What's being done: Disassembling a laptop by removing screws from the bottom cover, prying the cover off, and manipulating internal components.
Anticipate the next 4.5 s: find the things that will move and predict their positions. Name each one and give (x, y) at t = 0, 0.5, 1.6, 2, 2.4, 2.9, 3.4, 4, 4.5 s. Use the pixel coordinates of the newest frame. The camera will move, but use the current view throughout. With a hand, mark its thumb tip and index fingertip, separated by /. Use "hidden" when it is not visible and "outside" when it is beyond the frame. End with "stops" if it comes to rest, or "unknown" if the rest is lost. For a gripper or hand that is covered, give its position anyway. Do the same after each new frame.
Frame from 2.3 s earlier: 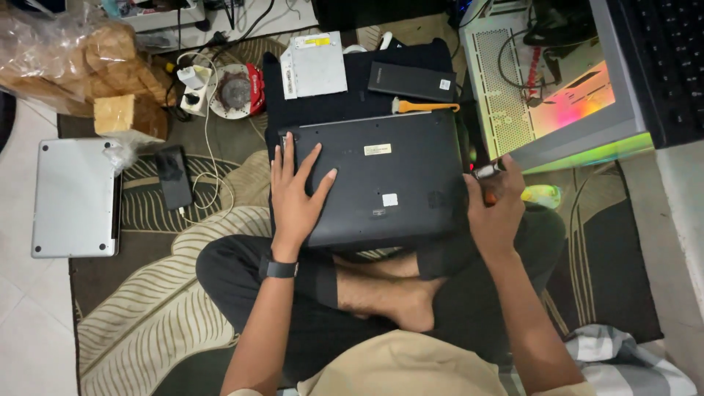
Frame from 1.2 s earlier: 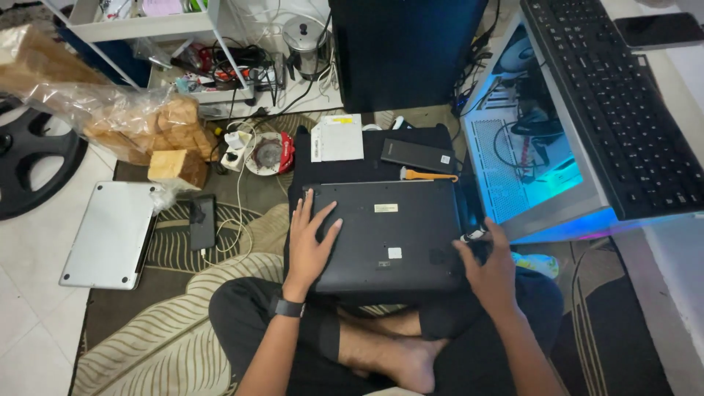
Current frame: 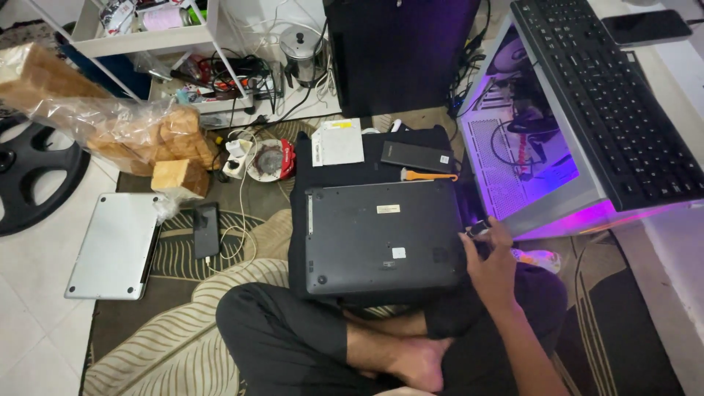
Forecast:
small black and silver screwdriver: (477, 229) (481, 236) (481, 236) (481, 236) (477, 236) (482, 234) (482, 234) (507, 259) (489, 267)
left hand: (436, 386)/(446, 366) (438, 389)/(444, 355) (335, 228)/(324, 204) (348, 226)/(338, 200) stops
right hand: (464, 238)/(495, 217) (468, 242)/(494, 220) (469, 243)/(490, 219) (467, 244)/(496, 222) (464, 243)/(489, 220) (467, 241)/(496, 218) (470, 239)/(498, 213) (489, 264)/(534, 245) (471, 273)/(500, 251)

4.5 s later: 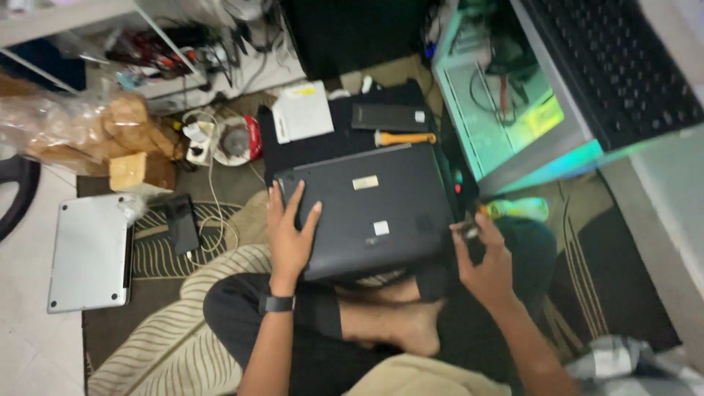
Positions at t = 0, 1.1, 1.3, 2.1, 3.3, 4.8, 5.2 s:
small black and silver screwdriver: (470, 230) (465, 228) (462, 230) (464, 229) (427, 240) (422, 238) (365, 252)
left hand: (318, 204)/(301, 180) (314, 211)/(299, 186) (315, 212)/(299, 185) (313, 213)/(298, 187) (315, 207)/(297, 185) (308, 243)/(293, 191) (303, 255)/(292, 183)
right hand: (452, 238)/(479, 213) (453, 244)/(481, 212) (449, 245)/(469, 215) (457, 244)/(474, 212) (419, 248)/(442, 224) (414, 249)/(428, 221) (359, 263)/(371, 233)

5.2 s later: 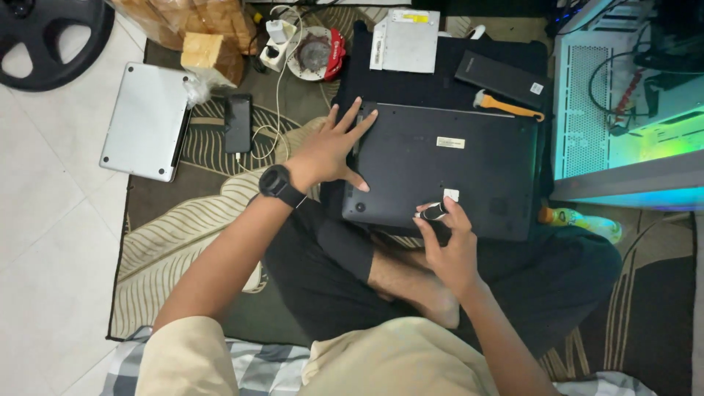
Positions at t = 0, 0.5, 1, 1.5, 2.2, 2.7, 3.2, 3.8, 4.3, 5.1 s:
small black and silver screwdriver: (433, 212) (425, 209) (423, 214) (423, 211) (385, 204) (354, 197) (355, 198) (351, 208) (350, 203) hidden
right hand: (421, 221)/(450, 195) (414, 218)/(430, 192) (417, 222)/(426, 200) (416, 223)/(426, 194) (377, 217)/(401, 192) (339, 214)/(341, 194) (341, 213)/(332, 195) (356, 210)/(341, 193) (339, 216)/(327, 192) (340, 215)/(333, 193)

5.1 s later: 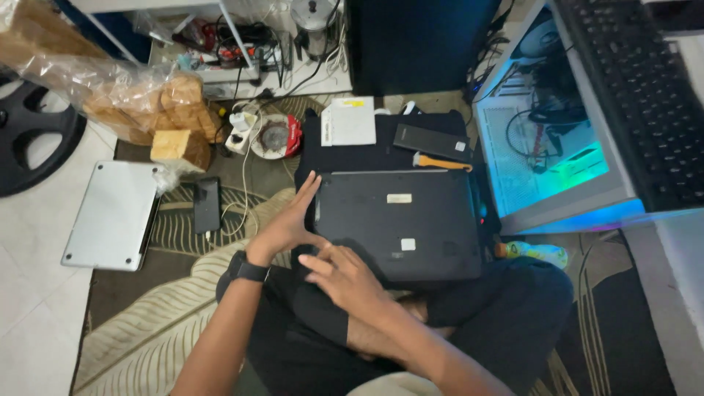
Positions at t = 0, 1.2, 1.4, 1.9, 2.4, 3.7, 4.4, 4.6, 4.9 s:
small black and silver screwdriver: hidden (313, 215) (311, 215) (312, 215) (312, 217) (321, 161) (434, 209) (455, 226) (481, 220)
left hand: (329, 250)/(323, 178) (319, 258)/(327, 187) (320, 260)/(327, 190) (320, 260)/(327, 189) (320, 258)/(327, 187) (321, 263)/(326, 192) (333, 232)/(323, 210) (345, 224)/(323, 205) (340, 226)/(325, 210)
right hand: (309, 276)/(299, 256) (310, 223)/(305, 201) (310, 223)/(306, 200) (313, 223)/(306, 199) (314, 224)/(308, 203) (320, 170)/(319, 137) (423, 196)/(416, 184) (450, 217)/(444, 204) (476, 208)/(473, 197)

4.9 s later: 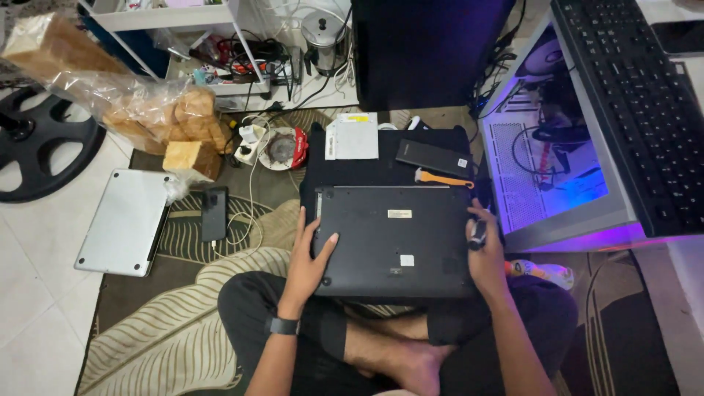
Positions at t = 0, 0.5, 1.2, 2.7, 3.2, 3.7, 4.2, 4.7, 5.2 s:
small black and silver screwdriver: (477, 233) (494, 203) (481, 144) (474, 227) (473, 228) (471, 231) (469, 234) (473, 233) (515, 240)
black laptop bottom cover: (394, 241) (396, 240) (396, 240) (397, 243) (396, 244) (395, 245) (395, 247) (396, 245) (374, 233)
left hand: (336, 236)/(324, 220) (311, 203)/(303, 213) (314, 125)/(318, 142) (327, 232)/(319, 215) (324, 234)/(323, 230) (329, 234)/(322, 230) (329, 240)/(328, 234) (333, 237)/(323, 227) (289, 244)/(280, 224)
right hand: (472, 221)/(470, 211) (489, 192)/(487, 188) (470, 130)/(465, 128) (467, 223)/(465, 215) (469, 226)/(468, 219) (467, 228)/(466, 219) (469, 232)/(462, 218) (468, 229)/(466, 223) (508, 226)/(508, 219)

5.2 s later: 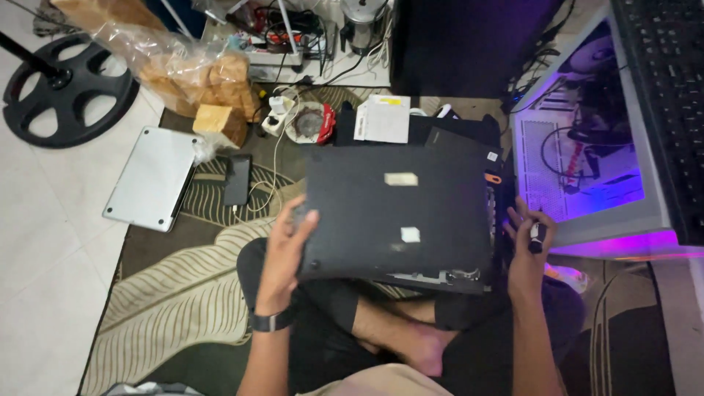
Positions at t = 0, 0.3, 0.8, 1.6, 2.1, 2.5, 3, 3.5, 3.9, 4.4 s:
small black and silver screwdriver: (537, 235) (505, 239) (497, 238) (496, 236) (472, 235) (469, 253) (426, 242) (419, 242) (422, 245) (446, 229)
black laptop bottom cover: (396, 213) (249, 147) (304, 151) (331, 165) stops
left hand: (314, 213)/(306, 194) (242, 227)/(220, 204) (304, 222)/(300, 221) (314, 237)/(314, 197) (377, 241)/(376, 215) (386, 227)/(380, 207) (383, 226)/(382, 209) (381, 227)/(382, 212) (375, 225)/(373, 205) (359, 217)/(354, 210)
right hand: (532, 221)/(532, 215) (501, 226)/(504, 219) (494, 223)/(495, 218) (490, 223)/(494, 218) (478, 242)/(469, 217) (457, 233)/(472, 242) (439, 245)/(427, 234) (438, 248)/(421, 232) (426, 249)/(422, 240) (437, 213)/(447, 210)

